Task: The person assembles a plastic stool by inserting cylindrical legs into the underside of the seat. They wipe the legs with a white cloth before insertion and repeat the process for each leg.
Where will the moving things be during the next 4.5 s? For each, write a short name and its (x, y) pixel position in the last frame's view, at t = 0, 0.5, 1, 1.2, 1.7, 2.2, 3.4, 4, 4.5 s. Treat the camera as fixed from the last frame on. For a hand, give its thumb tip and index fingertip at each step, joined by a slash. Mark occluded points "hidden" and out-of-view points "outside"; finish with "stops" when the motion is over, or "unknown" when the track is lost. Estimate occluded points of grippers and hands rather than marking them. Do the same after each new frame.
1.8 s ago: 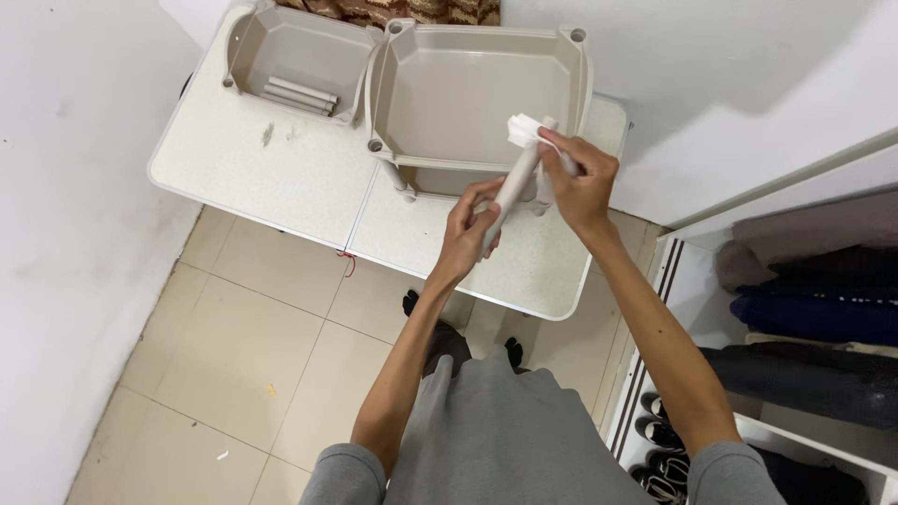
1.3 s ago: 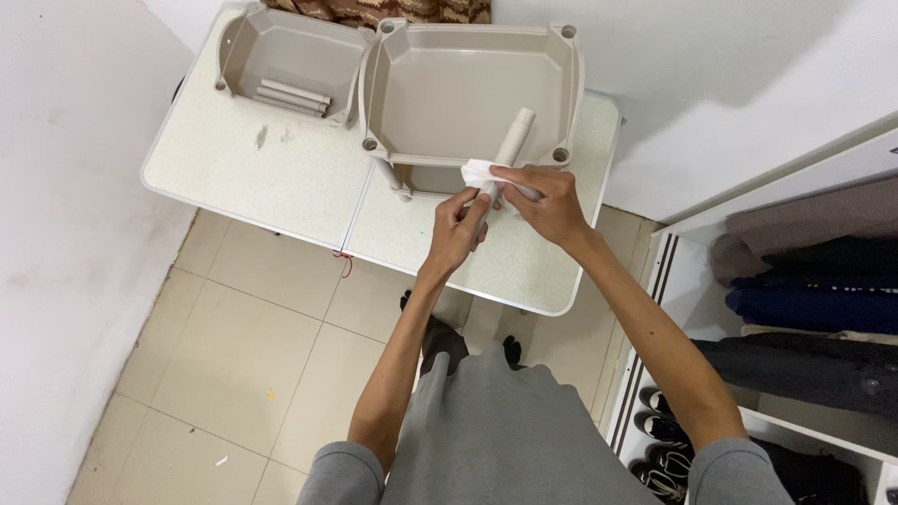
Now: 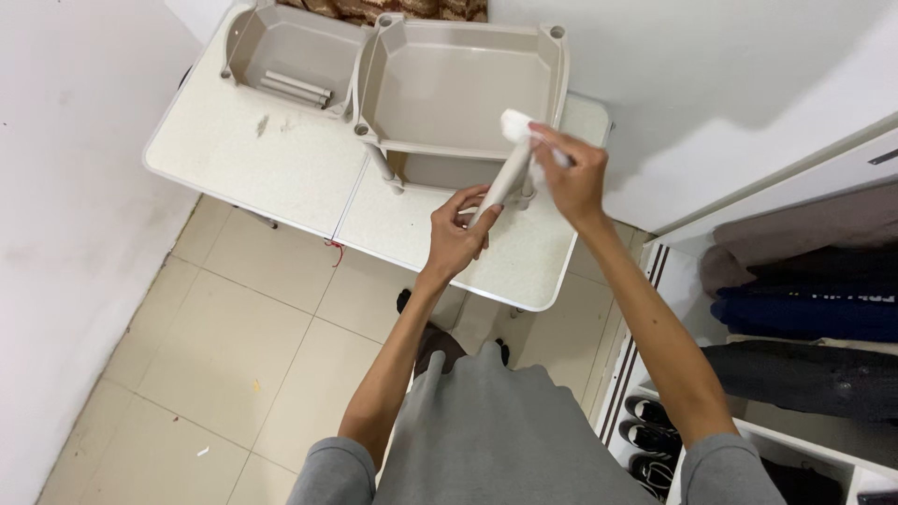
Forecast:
beige plastic tube leg: (504, 182) (495, 186) (480, 173) (491, 184) (474, 186) (469, 182) (455, 193) (453, 210) (485, 205)
white cloth: (521, 129) (484, 180) (481, 173) (506, 129) (485, 134) (468, 164) (482, 134) (503, 196) (523, 256)
left hand: (496, 212)/(489, 192) (476, 195)/(500, 209) (461, 187)/(484, 190) (469, 195)/(489, 188) (452, 192)/(472, 176) (455, 188)/(471, 181) (428, 199)/(456, 198) (435, 217)/(458, 205) (474, 232)/(467, 212)
right hand: (536, 150)/(530, 133) (501, 195)/(490, 177) (488, 185)/(489, 166) (511, 154)/(509, 141) (494, 151)/(493, 140) (480, 170)/(476, 160) (483, 152)/(481, 141) (509, 189)/(508, 181) (520, 234)/(528, 211)

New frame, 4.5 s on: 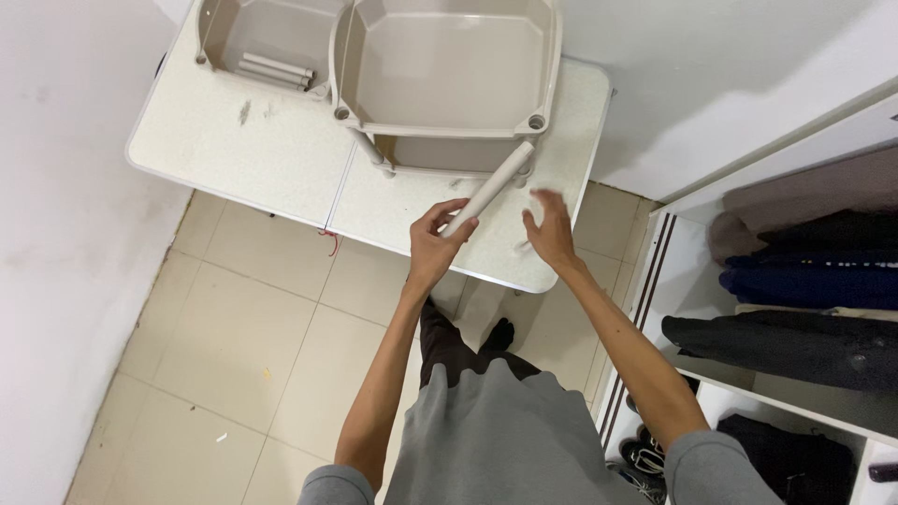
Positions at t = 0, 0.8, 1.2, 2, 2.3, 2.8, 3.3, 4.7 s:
beige plastic tube leg: (485, 192) (581, 95) (553, 82) (526, 77) (529, 81) (527, 96) (525, 90) (530, 78)
left hand: (476, 222)/(467, 201) (525, 134)/(518, 106) (459, 143)/(462, 133) (470, 140)/(465, 135) (469, 139)/(463, 136) (470, 141)/(464, 136) (465, 136)/(460, 135) (473, 133)/(466, 130)
right hand: (524, 217)/(532, 193) (565, 115)/(577, 91) (534, 112)/(552, 86) (509, 59)/(513, 79) (511, 60)/(524, 87) (509, 77)/(511, 100) (500, 97)/(515, 115) (506, 72)/(512, 93)

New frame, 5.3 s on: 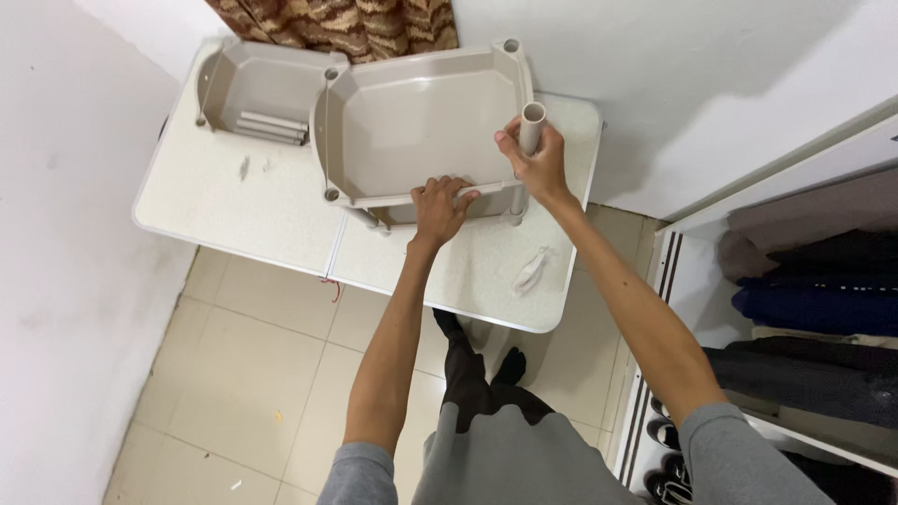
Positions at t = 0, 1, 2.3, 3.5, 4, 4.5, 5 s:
beige plastic tube leg: (529, 139) (530, 146) (536, 144) (538, 136) (556, 126) (549, 146) (549, 146)
left hand: (477, 193)/(469, 188) (478, 196)/(471, 192) (479, 195)/(475, 189) (479, 194)/(475, 188) (459, 190)/(460, 174) (356, 226)/(351, 188) (331, 193)/(327, 179)
right hand: (503, 130)/(509, 138) (574, 123)/(532, 126) (513, 140)/(517, 163) (514, 123)/(527, 141) (534, 121)/(535, 139) (529, 176)/(556, 161) (536, 184)/(548, 184)

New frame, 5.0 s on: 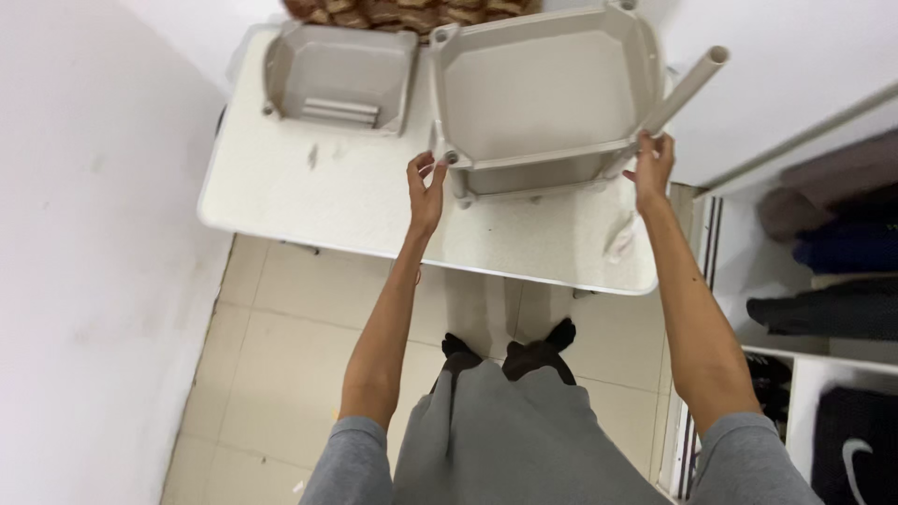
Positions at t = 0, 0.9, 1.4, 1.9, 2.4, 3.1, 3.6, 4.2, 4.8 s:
beige plastic tiered tray assembly: (542, 91) (513, 91) (521, 91) stops
left hand: (442, 163)/(429, 151) (412, 160)/(421, 153) (419, 158)/(424, 148) (419, 157)/(422, 148) (424, 150)/(425, 152) (302, 185)/(315, 179) (258, 183)/(269, 178) (266, 117)/(272, 113) (292, 111)/(288, 99)
right hand: (642, 138)/(648, 138) (614, 140)/(613, 157) (623, 138)/(608, 146) (634, 140)/(616, 139) (628, 145)/(615, 153) (351, 133)/(346, 143) (308, 121)/(309, 129) (339, 90)/(340, 98) (348, 114)/(350, 103)

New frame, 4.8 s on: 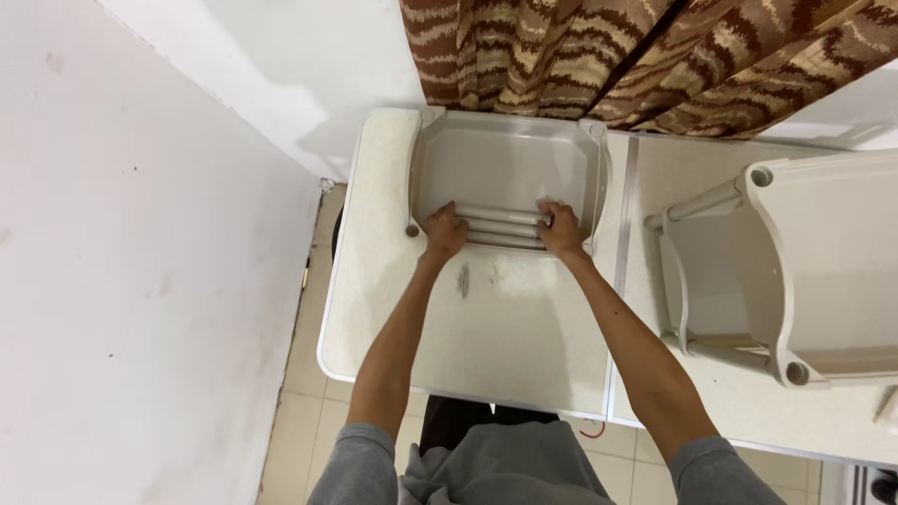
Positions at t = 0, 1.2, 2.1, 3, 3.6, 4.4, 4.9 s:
white cloth: (888, 408) (888, 408) (888, 408) (888, 408) (888, 408) outside outside
beige plastic tube leg: (501, 215) (567, 196) (789, 289) outside outside outside outside
left hand: (464, 217)/(454, 197) (504, 202)/(491, 181) (739, 360)/(710, 311) outside outside outside outside
right hand: (538, 221)/(539, 204) (646, 193)/(644, 175) outside outside outside outside outside

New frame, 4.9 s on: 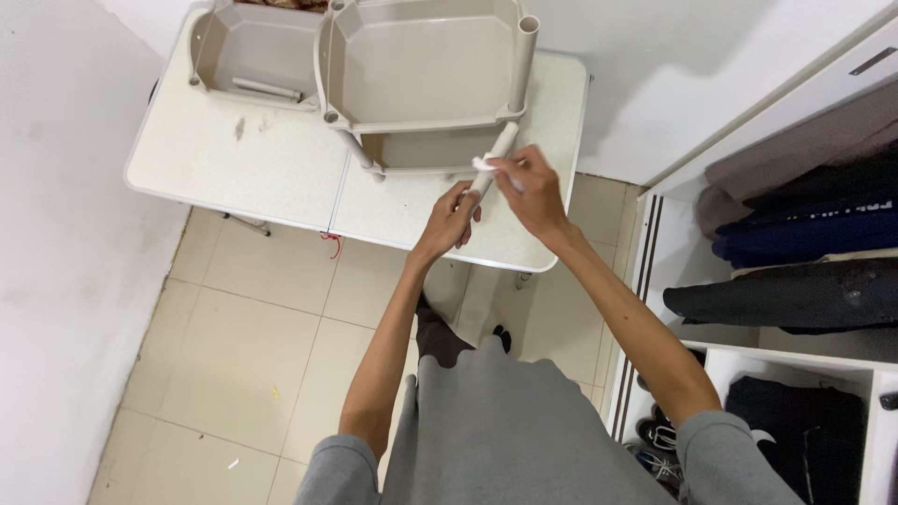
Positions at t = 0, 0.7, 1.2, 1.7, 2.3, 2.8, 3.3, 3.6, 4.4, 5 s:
white cloth: (488, 166) (473, 120) (433, 165) (423, 149) (452, 160) (500, 145) (457, 169) (456, 178) (456, 140) (448, 89)
beige plastic tube leg: (488, 170) (454, 157) (448, 149) (434, 142) (460, 144) (502, 154) (470, 157) (465, 160) (471, 139) (443, 126)
left hand: (476, 192)/(484, 186) (435, 184)/(452, 163) (417, 168)/(444, 181) (406, 167)/(431, 157) (433, 172)/(455, 177) (475, 173)/(491, 190) (443, 181)/(463, 194) (443, 186)/(465, 196) (445, 165)/(471, 160) (419, 152)/(442, 143)
right hand: (498, 173)/(491, 162) (477, 130)/(472, 116) (446, 158)/(439, 144) (431, 153)/(424, 142) (455, 164)/(450, 139) (505, 149)/(505, 133) (460, 179)/(463, 165) (461, 180)/(463, 164) (470, 142)/(467, 132) (453, 101)/(452, 93)

